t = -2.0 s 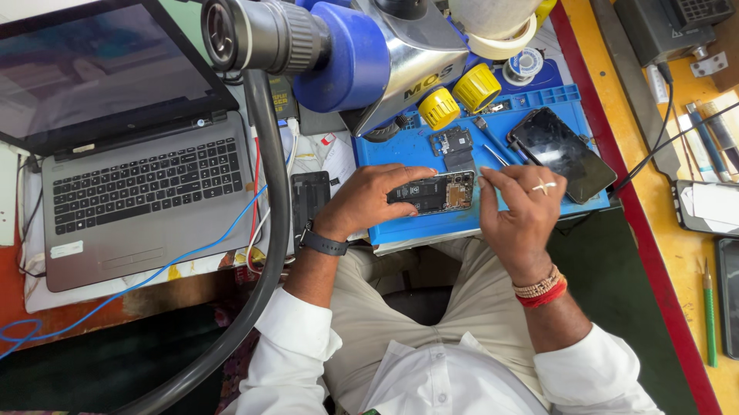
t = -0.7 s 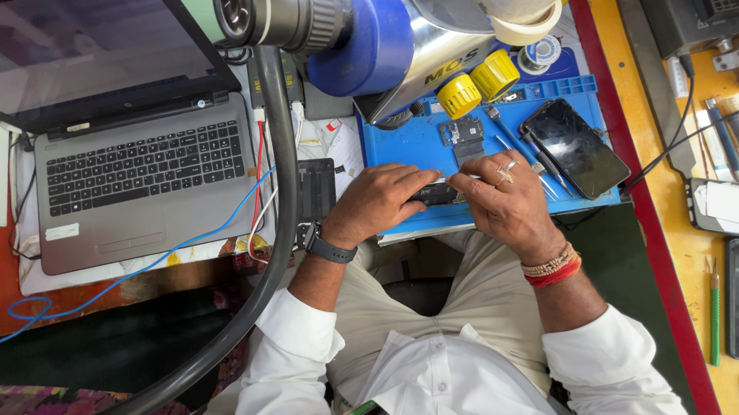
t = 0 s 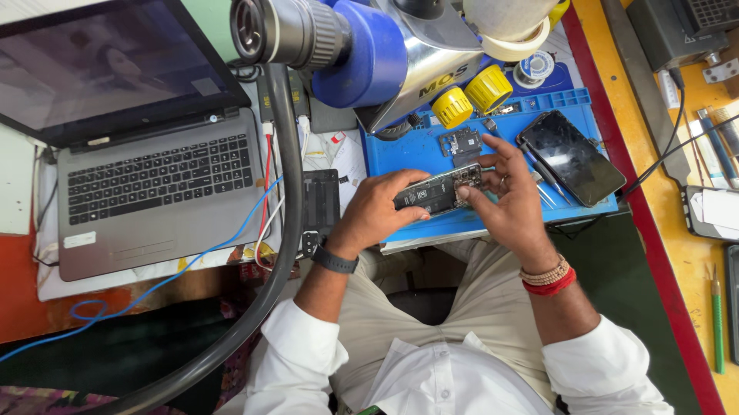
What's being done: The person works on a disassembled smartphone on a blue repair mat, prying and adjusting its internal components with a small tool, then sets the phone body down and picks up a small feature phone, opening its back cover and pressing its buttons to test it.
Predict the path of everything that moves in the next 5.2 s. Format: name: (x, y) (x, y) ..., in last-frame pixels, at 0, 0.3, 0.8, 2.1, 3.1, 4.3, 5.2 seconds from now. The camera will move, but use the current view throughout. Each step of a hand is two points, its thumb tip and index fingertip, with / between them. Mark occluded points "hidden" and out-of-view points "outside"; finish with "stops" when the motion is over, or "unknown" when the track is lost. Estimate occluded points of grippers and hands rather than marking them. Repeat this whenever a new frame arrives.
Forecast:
disassembled smartphone: (438, 193) (438, 216) (447, 284) (455, 343) (459, 347) (428, 331) (442, 328)
left hand: (429, 215)/(427, 176) (438, 248)/(424, 204) (422, 252)/(464, 248) (428, 323)/(466, 311) (421, 328)/(464, 314) (413, 327)/(399, 294) (427, 345)/(402, 288)
right hand: (461, 191)/(480, 142) (464, 198)/(471, 158) (459, 249)/(449, 210) (453, 306)/(438, 292) (459, 307)/(443, 293) (446, 351)/(447, 328) (467, 335)/(473, 322)

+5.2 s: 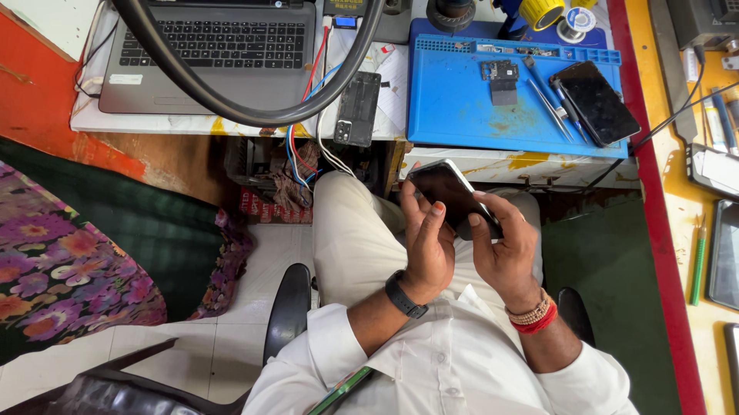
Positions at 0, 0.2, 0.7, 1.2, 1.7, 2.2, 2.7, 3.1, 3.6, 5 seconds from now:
disassembled smartphone: (453, 197) (456, 193) (457, 131) (439, 100) (433, 109) (446, 113) (441, 108) (456, 121) stops
blue feature phone: hidden hidden hidden hidden hidden hidden hidden hidden (38, 218) (404, 236)
left hand: (437, 206)/(421, 169) (436, 204)/(424, 164) (420, 159)/(419, 135) (374, 176)/(379, 169) (332, 178)/(336, 179) (326, 193)/(329, 193) (326, 197)/(329, 199) (315, 195)/(319, 190) (66, 238)/(50, 231) (379, 218)/(429, 208)
right hand: (472, 212)/(482, 194) (476, 213)/(498, 184) (483, 154)/(476, 134) (461, 109)/(456, 95) (439, 112)/(449, 86) (440, 113)/(476, 68) (438, 109)/(475, 65) (442, 131)/(472, 97) (391, 207)/(396, 177) (430, 239)/(425, 234)

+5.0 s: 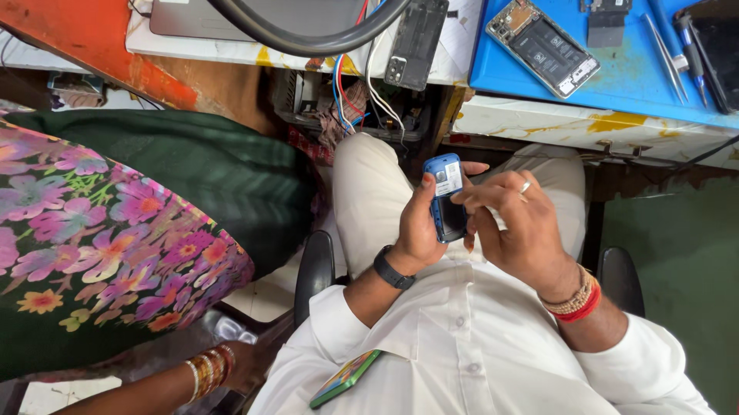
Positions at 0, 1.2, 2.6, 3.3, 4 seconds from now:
blue feature phone: (447, 197) (453, 206) (457, 208) (456, 204) (471, 178)
black feature phone battery: (453, 214) (522, 192) (459, 226) (456, 224) hidden
left hand: (421, 173)/(482, 169) (433, 176)/(489, 180) (440, 181)/(489, 185) (438, 177)/(488, 178) (478, 198)/(458, 131)
right hand: (477, 204)/(472, 199) (538, 182)/(525, 173) (466, 216)/(469, 210) (462, 215)/(467, 205) (469, 218)/(476, 191)

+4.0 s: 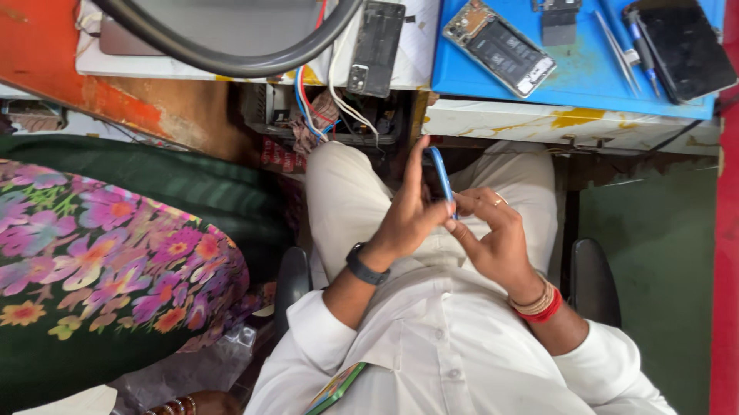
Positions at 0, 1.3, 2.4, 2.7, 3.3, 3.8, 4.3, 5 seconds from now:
blue feature phone: (441, 183) (450, 205) stops
left hand: (450, 203)/(426, 136) (457, 230)/(444, 165) (465, 222)/(444, 158) (462, 222)/(445, 156) (466, 222)/(448, 154) stops
right hand: (442, 224)/(447, 196) (452, 212)/(446, 208) (451, 204)/(450, 198) stops

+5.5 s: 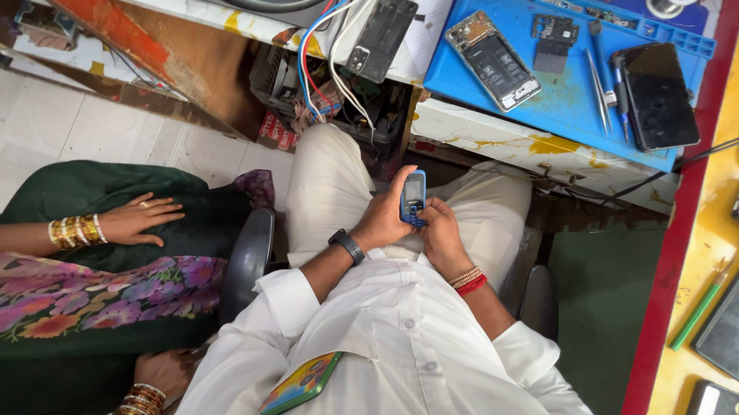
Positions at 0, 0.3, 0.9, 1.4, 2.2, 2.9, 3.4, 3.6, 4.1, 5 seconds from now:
blue feature phone: (412, 198) (413, 198) (406, 198) (407, 200) (372, 158) (344, 167) stops
left hand: (427, 224)/(421, 151) (426, 222)/(420, 151) (417, 219)/(412, 145) (420, 223)/(412, 149) (381, 183)/(362, 118) (359, 182)/(333, 126) (352, 186)/(330, 130) (355, 184)/(333, 128) stops

